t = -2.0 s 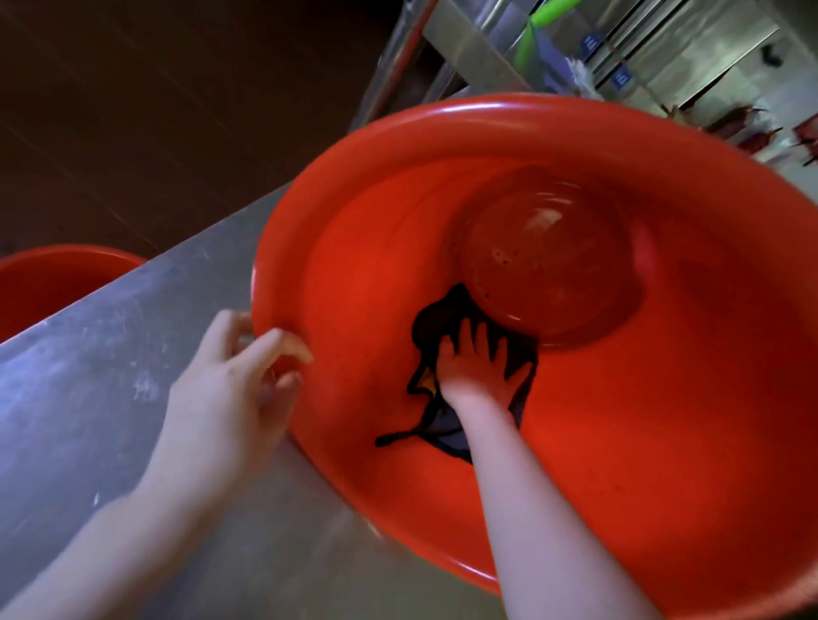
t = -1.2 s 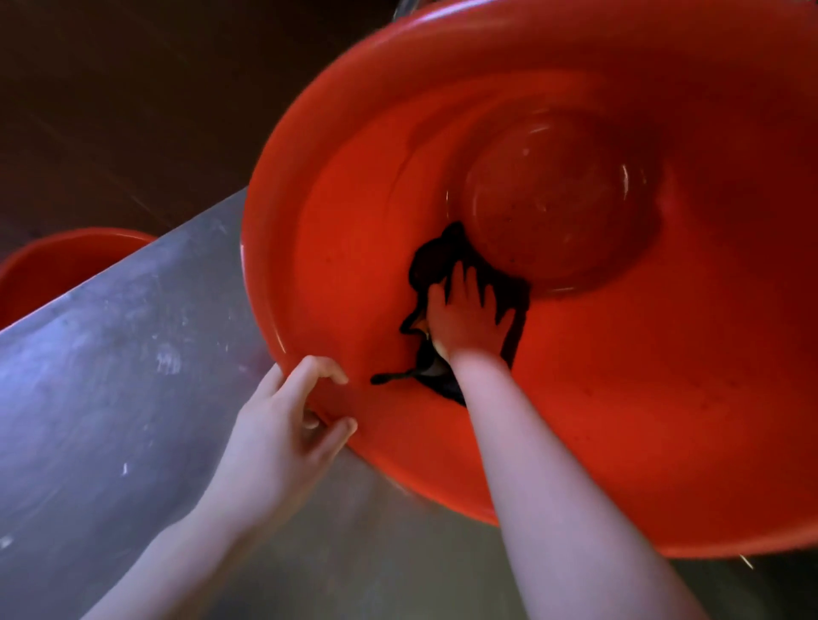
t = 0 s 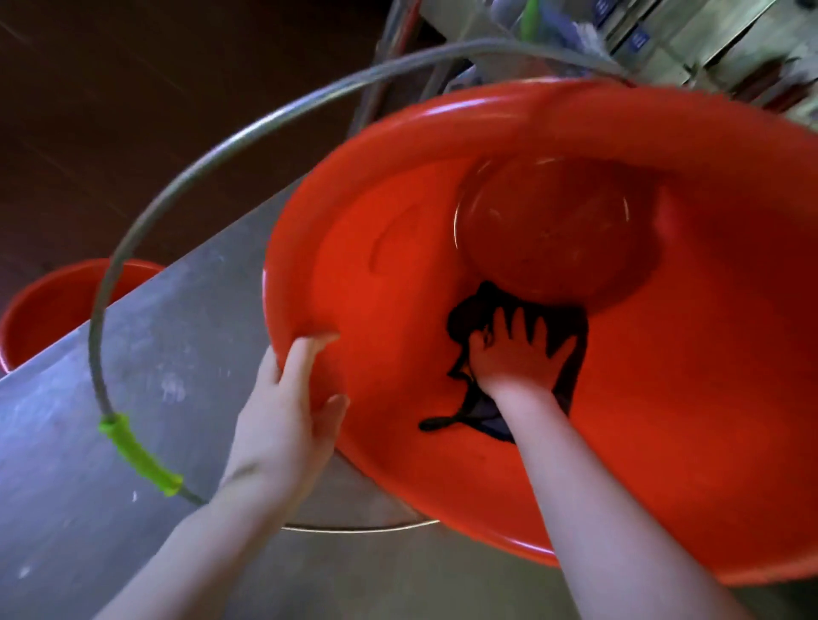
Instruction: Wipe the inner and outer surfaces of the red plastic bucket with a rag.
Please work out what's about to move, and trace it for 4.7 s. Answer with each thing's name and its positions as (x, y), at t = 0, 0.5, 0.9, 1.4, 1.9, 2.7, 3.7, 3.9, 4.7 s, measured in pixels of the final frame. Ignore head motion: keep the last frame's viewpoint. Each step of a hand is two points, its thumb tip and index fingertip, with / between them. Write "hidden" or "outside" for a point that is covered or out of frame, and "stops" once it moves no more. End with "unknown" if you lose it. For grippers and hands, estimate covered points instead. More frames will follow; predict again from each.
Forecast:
red plastic bucket: (562, 294) (560, 320) (558, 321) (570, 322) (578, 332) (562, 309) (566, 300) (564, 318) (550, 305)
dark gray and yellow rag: (514, 360) (473, 362) (407, 413) (475, 347) (473, 392) (410, 425) (510, 364) (425, 414) (397, 398)
left hand: (341, 397)/(341, 336) (345, 409)/(347, 349) (340, 395)/(346, 348) (345, 285)/(363, 230) (343, 394)/(343, 362) (344, 406)/(342, 369) (327, 390)/(353, 319) (333, 395)/(335, 327) (289, 375)/(315, 276)
right hand: (478, 330)/(501, 304) (442, 320)/(475, 304) (372, 377)/(416, 333) (450, 307)/(477, 288) (439, 356)/(474, 327) (371, 393)/(410, 345) (471, 333)/(500, 310) (392, 378)/(428, 337) (361, 359)/(403, 314)

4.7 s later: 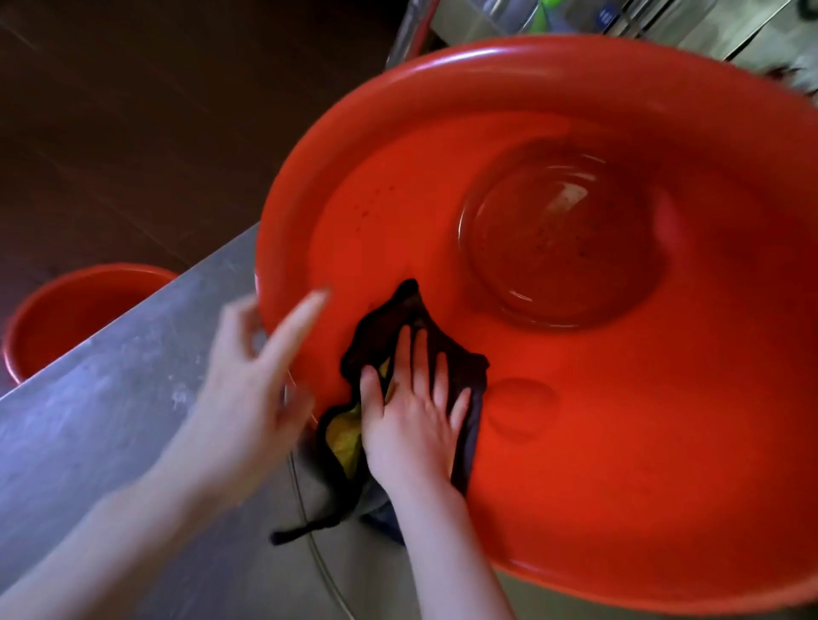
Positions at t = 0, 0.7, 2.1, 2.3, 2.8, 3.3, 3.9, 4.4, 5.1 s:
red plastic bucket: (562, 320) (623, 390) (695, 313) (595, 290) (684, 316) (723, 259) (696, 236) outside (724, 263)
dark gray and yellow rag: (406, 409) (486, 474) (374, 333) (373, 367) (448, 391) (485, 277) (462, 234) (572, 338) (474, 272)
left hand: (299, 386)/(328, 288) (390, 412)/(402, 324) (334, 236)/(402, 131) (227, 109)/outside (278, 60)/outside outside (459, 14)/outside (566, 144)/(676, 43) (485, 51)/outside
right hand: (371, 369)/(412, 325) (447, 439)/(473, 387) (363, 271)/(403, 214) (347, 342)/(361, 300) (490, 335)/(489, 321) (468, 283)/(488, 245) (434, 250)/(435, 189) (554, 340)/(579, 284) (429, 285)/(418, 239)

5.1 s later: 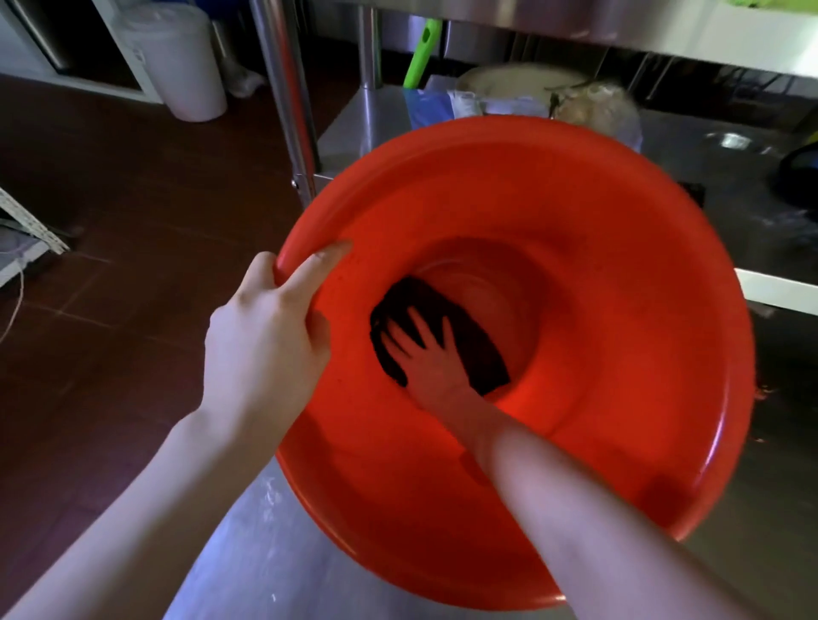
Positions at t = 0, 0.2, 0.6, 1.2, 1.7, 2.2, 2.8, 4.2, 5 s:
red plastic bucket: (514, 358) (504, 348) (517, 356) (515, 369) (512, 371) (513, 355) (510, 357) (517, 361) (498, 353)
dark gray and yellow rag: (435, 339) (445, 367) (452, 362) (489, 318) (395, 353) (471, 382) (432, 296) (418, 323) (414, 315)
left hand: (309, 313)/(340, 237) (304, 324)/(328, 244) (312, 319)/(344, 240) (310, 316)/(349, 238) (302, 337)/(337, 254) (306, 365)/(336, 273) (301, 373)/(319, 278) (305, 367)/(326, 278) (286, 390)/(295, 300)
right hand: (403, 366)/(382, 335) (429, 395)/(399, 378) (442, 399)/(411, 376) (498, 346)/(494, 282) (373, 371)/(390, 352) (473, 391)/(474, 369) (401, 346)/(390, 286) (402, 355)/(380, 307) (414, 319)/(390, 276)

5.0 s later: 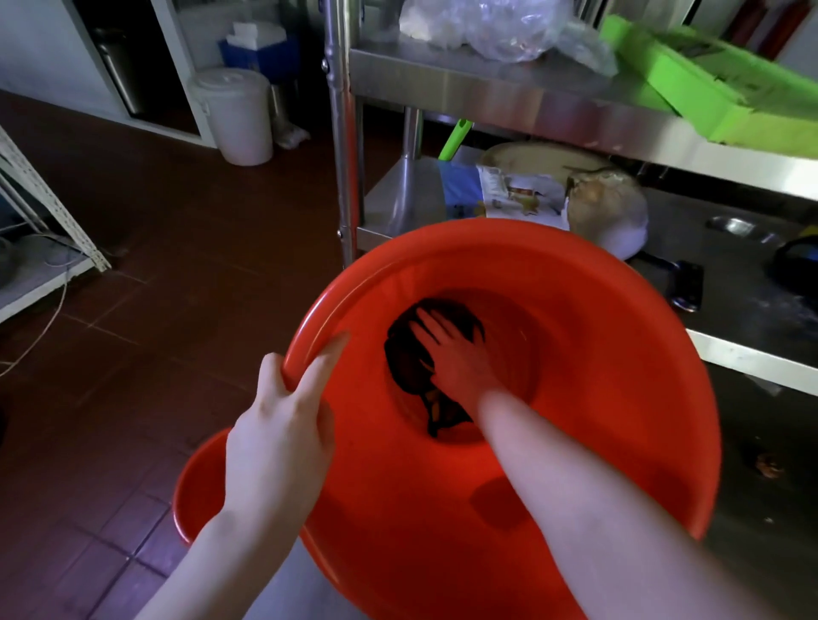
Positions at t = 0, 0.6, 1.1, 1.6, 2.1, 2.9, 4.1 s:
red plastic bucket: (511, 396) (502, 400) (522, 424) (451, 423) (385, 473) (381, 474) (384, 520)
dark gray and yellow rag: (432, 358) (437, 402) (440, 406) (527, 429) (613, 468) (694, 546) (390, 489)
left hand: (322, 412)/(341, 333) (324, 413)/(340, 333) (342, 418)/(353, 328) (348, 418)/(351, 337) (326, 499)/(284, 402) (420, 376)/(373, 317) (278, 355)/(283, 361)
right hand: (432, 362)/(414, 320) (426, 445)/(407, 392) (481, 419)/(424, 372) (602, 467)/(528, 395) (714, 523)/(654, 419) (803, 559)/(814, 449) (341, 451)/(355, 367)

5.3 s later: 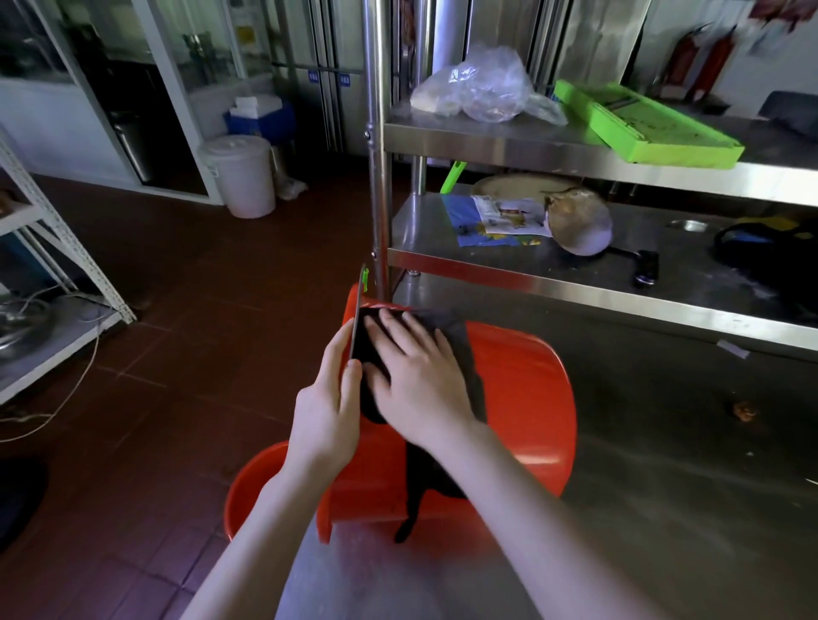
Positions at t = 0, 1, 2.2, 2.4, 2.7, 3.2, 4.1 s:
red plastic bucket: (447, 415) (461, 402) (490, 378) (474, 385) (479, 412) (469, 415) (485, 414)
dark gray and yellow rag: (422, 396) (550, 391) (467, 357) (516, 375) (470, 389) (553, 406) (451, 394)
left hand: (353, 358)/(356, 317) (383, 284)/(383, 255) (424, 337)/(398, 290) (399, 310)/(375, 284) (387, 297)/(383, 275) (386, 297)/(387, 278) (407, 283)/(403, 269)
right hand: (369, 363)/(371, 319) (529, 337)/(527, 317) (436, 327)/(438, 290) (489, 322)/(492, 297) (431, 346)/(426, 312) (532, 344)/(535, 322) (405, 360)/(406, 317)

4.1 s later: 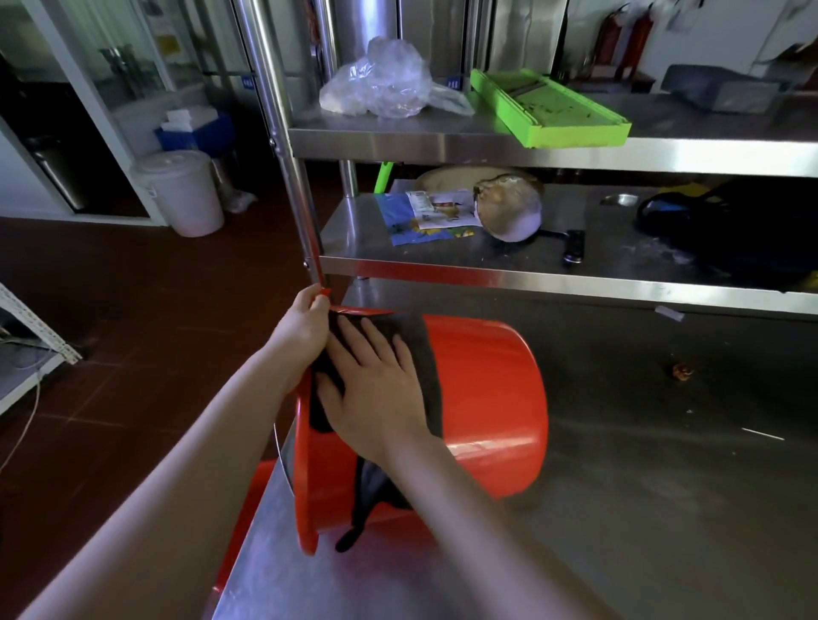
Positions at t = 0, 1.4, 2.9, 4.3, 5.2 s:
red plastic bucket: (422, 415) (429, 408) (423, 405) (398, 389) (380, 403)
dark gray and yellow rag: (377, 403) (387, 391) (389, 393) (385, 371) (426, 383)
left hand: (324, 293)/(323, 278) (326, 292)/(311, 285) (325, 304)/(313, 279) (314, 381)/(281, 336) (284, 304)/(265, 294)
right hand: (323, 375)/(323, 329) (335, 381)/(332, 334) (348, 377)/(348, 327) (343, 330)/(345, 295) (387, 343)/(387, 309)

